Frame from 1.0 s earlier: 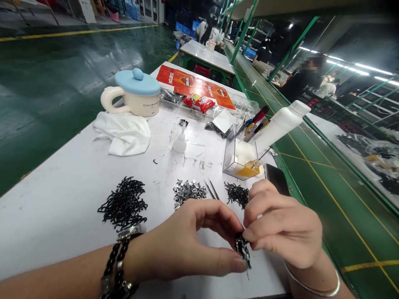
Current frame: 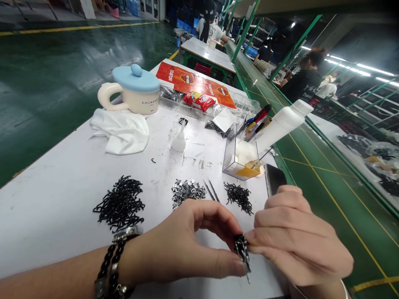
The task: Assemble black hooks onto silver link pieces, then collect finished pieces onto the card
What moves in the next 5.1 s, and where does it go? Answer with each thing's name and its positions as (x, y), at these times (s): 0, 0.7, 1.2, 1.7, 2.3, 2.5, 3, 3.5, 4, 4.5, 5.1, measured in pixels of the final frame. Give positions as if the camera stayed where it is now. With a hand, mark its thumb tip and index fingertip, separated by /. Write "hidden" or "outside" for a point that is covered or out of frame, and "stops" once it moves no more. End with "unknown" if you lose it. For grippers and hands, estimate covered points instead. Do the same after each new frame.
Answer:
black and silver link assembly: (242, 251) (242, 251) (243, 253) (244, 248) (243, 247) (243, 248) (243, 252) (244, 253) (245, 260) (232, 224) (220, 195)
left hand: (242, 285)/(241, 241) (246, 279)/(243, 242) (248, 283)/(244, 243) (247, 269)/(244, 237) (246, 264)/(244, 235) (245, 265)/(244, 235) (245, 275)/(245, 238) (242, 280)/(246, 237) (243, 286)/(243, 255) (227, 227)/(237, 208) (218, 197)/(223, 186)
right hand: (254, 238)/(249, 241) (258, 245)/(252, 244) (259, 240)/(253, 242) (253, 233)/(250, 232) (262, 233)/(252, 238) (261, 233)/(251, 239) (260, 233)/(252, 239) (253, 253)/(240, 228) (257, 257)/(237, 250) (279, 209)/(271, 205) (232, 199)/(228, 203)

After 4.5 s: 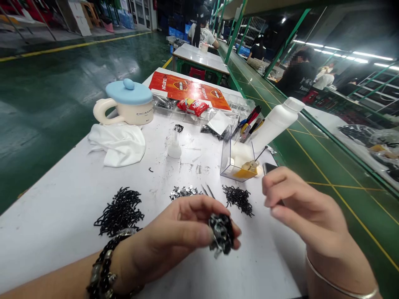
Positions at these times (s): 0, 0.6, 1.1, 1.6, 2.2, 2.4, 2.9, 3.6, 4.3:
black and silver link assembly: (221, 233) (210, 203) (210, 205) (218, 212) (221, 212) (218, 209) (216, 204) (216, 203) (220, 210)
small black hook: hidden hidden (240, 192) (232, 218) (230, 211) (225, 209) (222, 205) (222, 208) hidden
left hand: (214, 236)/(227, 215) (208, 206)/(214, 194) (208, 209)/(217, 197) (216, 214)/(223, 199) (218, 210)/(227, 210) (216, 208)/(224, 208) (215, 203)/(222, 203) (214, 202)/(224, 204) (216, 208)/(226, 201)
right hand: (272, 212)/(264, 209) (230, 202)/(227, 207) (247, 200)/(245, 204) (234, 212)/(235, 218) (236, 212)/(237, 216) (231, 211)/(231, 217) (228, 203)/(228, 212) (227, 211)/(226, 206) (226, 220)/(221, 196)

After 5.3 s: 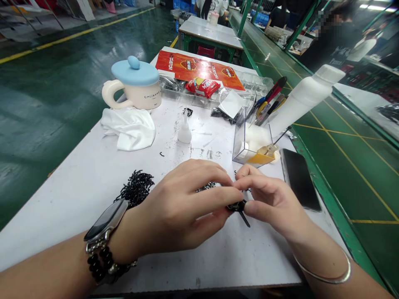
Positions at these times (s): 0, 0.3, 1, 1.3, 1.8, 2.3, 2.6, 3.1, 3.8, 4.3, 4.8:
black and silver link assembly: (236, 205) (236, 206) (231, 195) (226, 196) (224, 195) (223, 194) (226, 197) stops
small translucent glue bottle: (185, 133) (185, 133) (185, 133) (185, 133) (185, 133) (244, 110) (311, 162) (300, 176) (328, 184) (300, 192) (230, 131)
left hand: (221, 206)/(248, 204) (219, 204)/(238, 203) (237, 207)/(236, 196) (229, 202)/(228, 194) (221, 200)/(222, 192) (222, 197)/(224, 194) (226, 199)/(229, 197) (228, 201)/(232, 202) (227, 200)/(230, 198) (227, 198)/(230, 194) (226, 203)/(228, 199)
right hand: (242, 206)/(232, 192) (239, 205)/(229, 195) (239, 197)/(247, 207) (234, 195)/(240, 205) (183, 145)/(195, 127) (251, 101)/(254, 118) (317, 147)/(322, 168) (289, 165)/(312, 185) (316, 175)/(335, 193) (289, 190)/(307, 198) (230, 138)/(247, 134)

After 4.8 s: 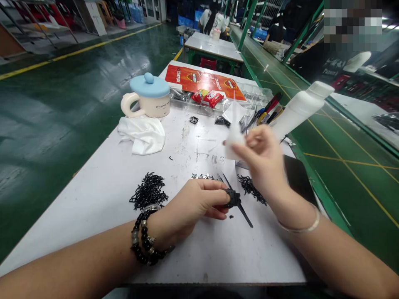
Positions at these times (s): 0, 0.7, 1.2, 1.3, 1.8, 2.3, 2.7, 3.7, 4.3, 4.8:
black and silver link assembly: (233, 198) (235, 203) (236, 202) (236, 202) (236, 202) (235, 201) (235, 200) (240, 207) stops
small translucent glue bottle: (235, 138) (192, 140) stops
thin metal applicator stick: (279, 144) (279, 144) (313, 154) (285, 168) (268, 187) (321, 158) (282, 146) stops
left hand: (232, 201)/(233, 198) (235, 206)/(235, 204) (235, 204)/(237, 204) (236, 203)/(237, 203) (234, 203)/(238, 204) (234, 204)/(235, 202) (234, 203)/(236, 201) (243, 209)/(242, 209) (242, 208)/(244, 207) (247, 205)/(241, 206)
right hand: (235, 144)/(250, 141) (281, 143)/(293, 123) (334, 155)/(381, 135) (302, 161)/(326, 146) (284, 173)/(300, 155) (352, 149)/(391, 142) (284, 153)/(316, 122) (247, 209)/(243, 197) stops

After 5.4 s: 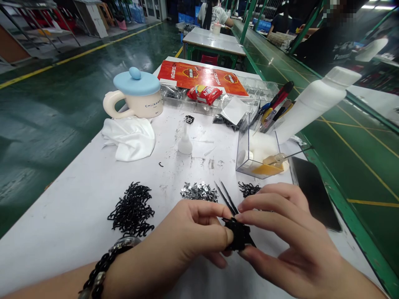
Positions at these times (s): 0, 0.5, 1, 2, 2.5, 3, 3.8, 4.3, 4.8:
black and silver link assembly: (239, 234) (238, 232) (237, 231) (237, 232) (235, 230) (243, 246) (235, 230) (241, 231) (241, 229)
left hand: (244, 239)/(240, 237) (244, 237)/(238, 233) (244, 236)/(238, 232) (241, 237)/(243, 232) (230, 241)/(238, 232) (220, 239)/(246, 238) (225, 242)/(239, 238) (237, 236)/(236, 226) (235, 234)/(237, 221)
right hand: (247, 242)/(242, 222) (246, 239)/(241, 220) (247, 240)/(241, 221) (247, 240)/(241, 221) (246, 233)/(241, 220) (254, 240)/(250, 239) (248, 248)/(245, 230) (247, 237)/(241, 221) (247, 233)/(242, 220)

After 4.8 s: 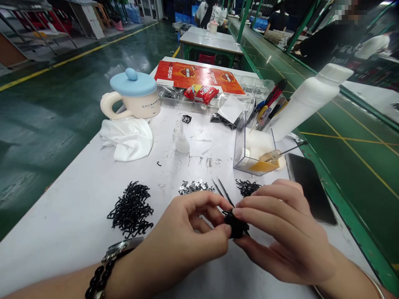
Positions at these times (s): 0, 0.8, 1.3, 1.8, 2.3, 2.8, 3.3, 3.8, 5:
black and silver link assembly: (186, 119) (186, 119) (186, 119) (186, 119) (183, 120) (212, 174) (233, 215) (237, 225) (239, 235)
small translucent glue bottle: (182, 143) (182, 143) (182, 143) (182, 143) (182, 143) (182, 143) (183, 146) (299, 142) (359, 246)
left hand: (230, 229)/(232, 216) (226, 236)/(233, 220) (233, 224)/(229, 212) (220, 222)/(222, 214) (220, 219)/(217, 210) (193, 180)/(207, 166) (233, 278)/(242, 240) (244, 263)/(239, 228) (241, 252)/(243, 219)
right hand: (241, 228)/(236, 215) (244, 230)/(237, 223) unknown

